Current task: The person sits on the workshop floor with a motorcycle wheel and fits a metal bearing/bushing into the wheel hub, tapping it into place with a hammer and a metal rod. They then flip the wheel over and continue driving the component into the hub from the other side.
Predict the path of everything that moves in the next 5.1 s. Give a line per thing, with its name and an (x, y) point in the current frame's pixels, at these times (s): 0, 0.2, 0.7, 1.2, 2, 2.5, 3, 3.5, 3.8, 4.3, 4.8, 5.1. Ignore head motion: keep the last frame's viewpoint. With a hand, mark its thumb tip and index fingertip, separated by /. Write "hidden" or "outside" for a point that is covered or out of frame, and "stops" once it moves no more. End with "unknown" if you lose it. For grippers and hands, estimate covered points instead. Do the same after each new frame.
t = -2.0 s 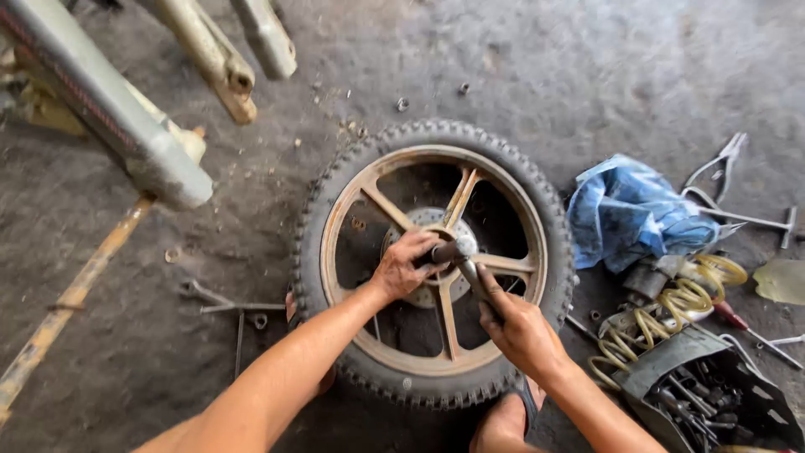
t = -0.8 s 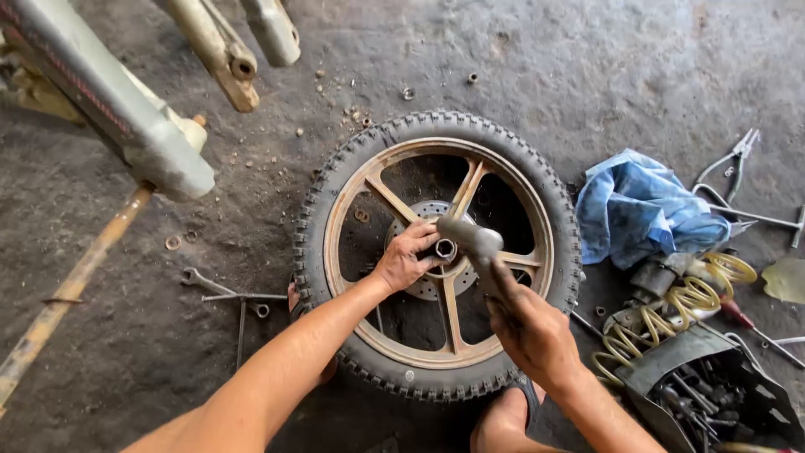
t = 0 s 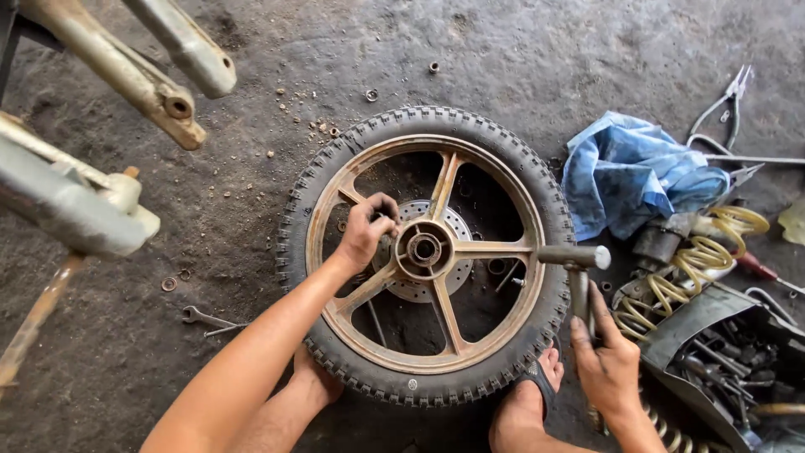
metal hammer: (579, 289) (607, 323) (616, 332) (606, 334) (611, 337) (615, 339) (615, 338) (605, 294) (480, 282) (453, 276) (452, 269) (456, 271)
short metal socket: (381, 216) (410, 250) (426, 253) (425, 252) (424, 243) (428, 254) (431, 253) (422, 254) (416, 249) stops
left hand: (397, 220)/(396, 214) (428, 272)/(425, 234) (425, 265)/(430, 233) (430, 263)/(423, 240) (428, 258)/(429, 227) (429, 267)/(432, 236) (427, 266)/(438, 235) (435, 268)/(424, 238) (431, 264)/(412, 235) (423, 257)/(412, 229) stops
right hand: (574, 323)/(594, 287) (597, 348)/(621, 318) (605, 358)/(633, 330) (596, 360)/(621, 329) (597, 352)/(620, 339) (601, 351)/(621, 340) (600, 351)/(621, 340) (589, 333)/(620, 298) (503, 333)/(507, 320) (474, 317)/(487, 316) (476, 314)/(492, 313) (477, 310)/(495, 311)

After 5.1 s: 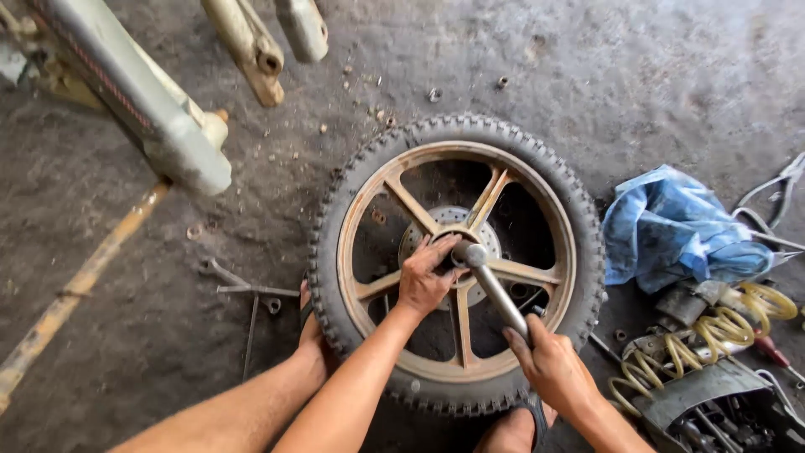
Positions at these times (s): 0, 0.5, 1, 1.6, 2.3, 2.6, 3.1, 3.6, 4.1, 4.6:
metal hammer: (496, 291) (499, 280) (507, 290) (509, 288) (492, 296) (502, 299) (489, 294) (498, 285) (508, 278) (512, 282)
right hand: (508, 334)/(526, 340) (515, 332)/(531, 336) (524, 345)/(532, 340) (523, 338)/(532, 336) (511, 338)/(531, 344) (518, 346)/(531, 333) (510, 335)/(530, 338) (519, 338)/(537, 343) (522, 326)/(537, 331) (524, 333)/(541, 340)

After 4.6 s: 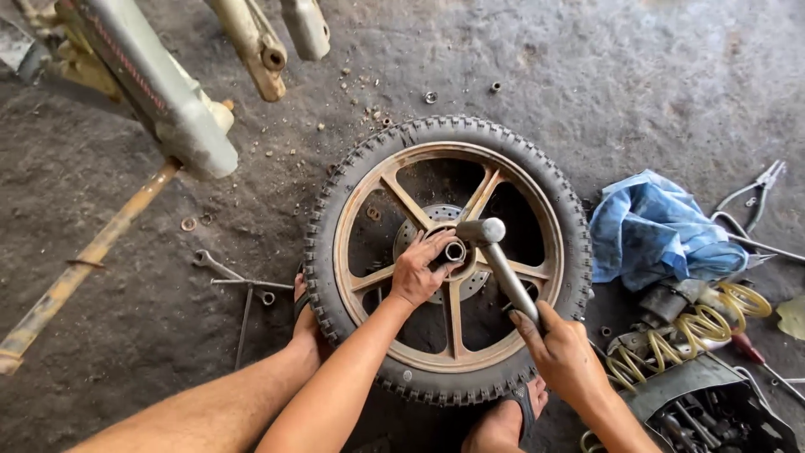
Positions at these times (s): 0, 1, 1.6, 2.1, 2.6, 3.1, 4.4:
metal hammer: (504, 272) (553, 266) (500, 290) (523, 296) (541, 276) (569, 299) (600, 337)
short metal socket: (454, 252) (456, 249) (451, 251) (454, 247) (441, 242) (439, 238) (465, 218)
left hand: (455, 263)/(452, 235) (459, 263)/(458, 232) (465, 267)/(450, 231) (460, 261)/(453, 237) (449, 259)/(450, 233) (444, 246)/(438, 227) (465, 220)/(466, 214)
right hand: (515, 319)/(531, 327) (545, 316)/(546, 319) (512, 333)/(521, 333) (529, 338)/(539, 346) (543, 327)/(552, 334) (565, 347)/(559, 361) (605, 378)/(615, 392)

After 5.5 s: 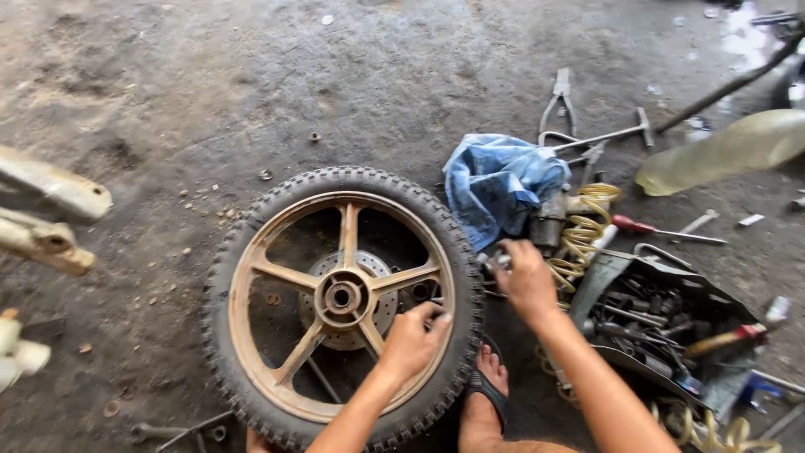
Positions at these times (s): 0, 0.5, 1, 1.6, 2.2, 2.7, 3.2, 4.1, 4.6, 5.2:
motorcycle wheel: (343, 306) (343, 306) (353, 296) (348, 286) (332, 296) (377, 317) (373, 312) (368, 306) stops
metal hammer: (503, 264) (519, 281) (534, 311) (534, 311) hidden hidden hidden (534, 317) (524, 286) (570, 271)
short metal socket: (435, 322) (489, 330) (510, 341) (533, 354) stops
sliding T-handle wrench: (196, 432) (196, 432) (196, 432) (196, 432) (196, 432) (196, 432) (196, 432) (126, 441) (206, 326) (309, 282)
left hand: (451, 318)/(444, 308) (490, 348)/(478, 299) (463, 384)/(433, 322) (386, 366)/(372, 280) outside/(157, 340) outside (140, 439)/(135, 437) (151, 439)/(146, 432) (248, 327)/(245, 325) (318, 292)/(315, 277)
right hand: (492, 264)/(501, 243) (502, 287)/(485, 292) (498, 352)/(504, 341) (464, 348)/(465, 333) (520, 295)/(484, 288) (550, 287)/(508, 265) unknown

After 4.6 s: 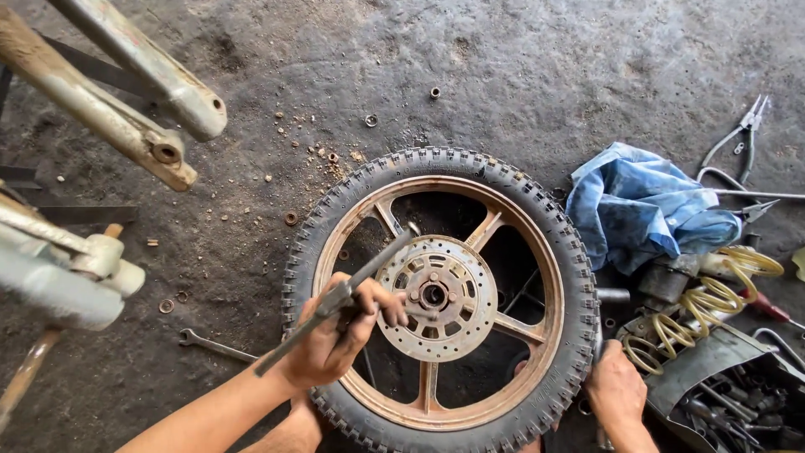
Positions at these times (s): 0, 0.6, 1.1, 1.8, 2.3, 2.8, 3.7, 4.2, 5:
metal hammer: (601, 330) (669, 339) (662, 289) (591, 326) (725, 277) (753, 296) (526, 346) (544, 365) (576, 359)
sliding T-handle wrench: (335, 299) (425, 273) (475, 281) (485, 271) (496, 267) (484, 284) (452, 325) (452, 330) (454, 333)
left hand: (376, 315)/(372, 312) (429, 286)/(435, 272) (461, 291)/(472, 278) (471, 282)/(479, 271) (467, 288)/(487, 260) (461, 295)/(474, 282) (434, 329)/(450, 326) (438, 337)/(455, 333) (439, 335)/(445, 334)
right hand: (593, 365)/(610, 355) (639, 360)/(667, 362) (630, 322)/(658, 308) (602, 374)/(596, 324) (644, 364)/(624, 337) (691, 395)/(663, 372) (531, 408)/(538, 386) (548, 419)/(560, 397) (568, 421)/(572, 384)

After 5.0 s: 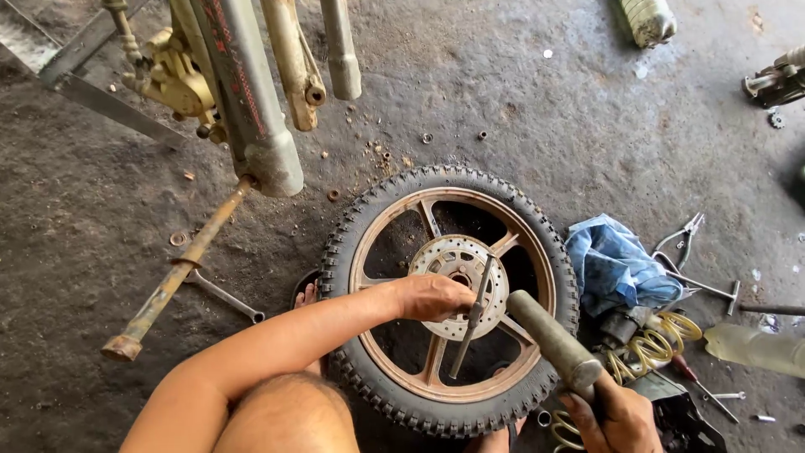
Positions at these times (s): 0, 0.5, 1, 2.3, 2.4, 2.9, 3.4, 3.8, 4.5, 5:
metal hammer: (566, 360) (563, 365) (558, 347) (589, 309) (588, 309) (711, 270) (744, 266) (618, 351) (599, 428) (555, 315)
sliding T-handle wrench: (475, 315) (484, 318) (472, 308) (516, 274) (512, 263) (509, 262) (491, 271) (483, 329) (489, 325) (470, 263)
left hand: (464, 312)/(471, 311) (466, 309)/(480, 310) (463, 302)/(466, 304) (511, 284)/(509, 284) (505, 277)/(507, 280) (499, 278)/(505, 276) (492, 287)/(497, 279) (475, 330)/(486, 322) (476, 326)/(488, 324) (475, 286)/(483, 283)
right hand: (569, 396)/(577, 366) (528, 391)/(534, 380) (559, 384)/(562, 367) (593, 336)/(588, 316) (591, 336)/(586, 317) (637, 308)/(620, 307) (715, 308)/(678, 313) (614, 378)/(605, 358) (539, 402)/(541, 382) (559, 359)/(557, 357)

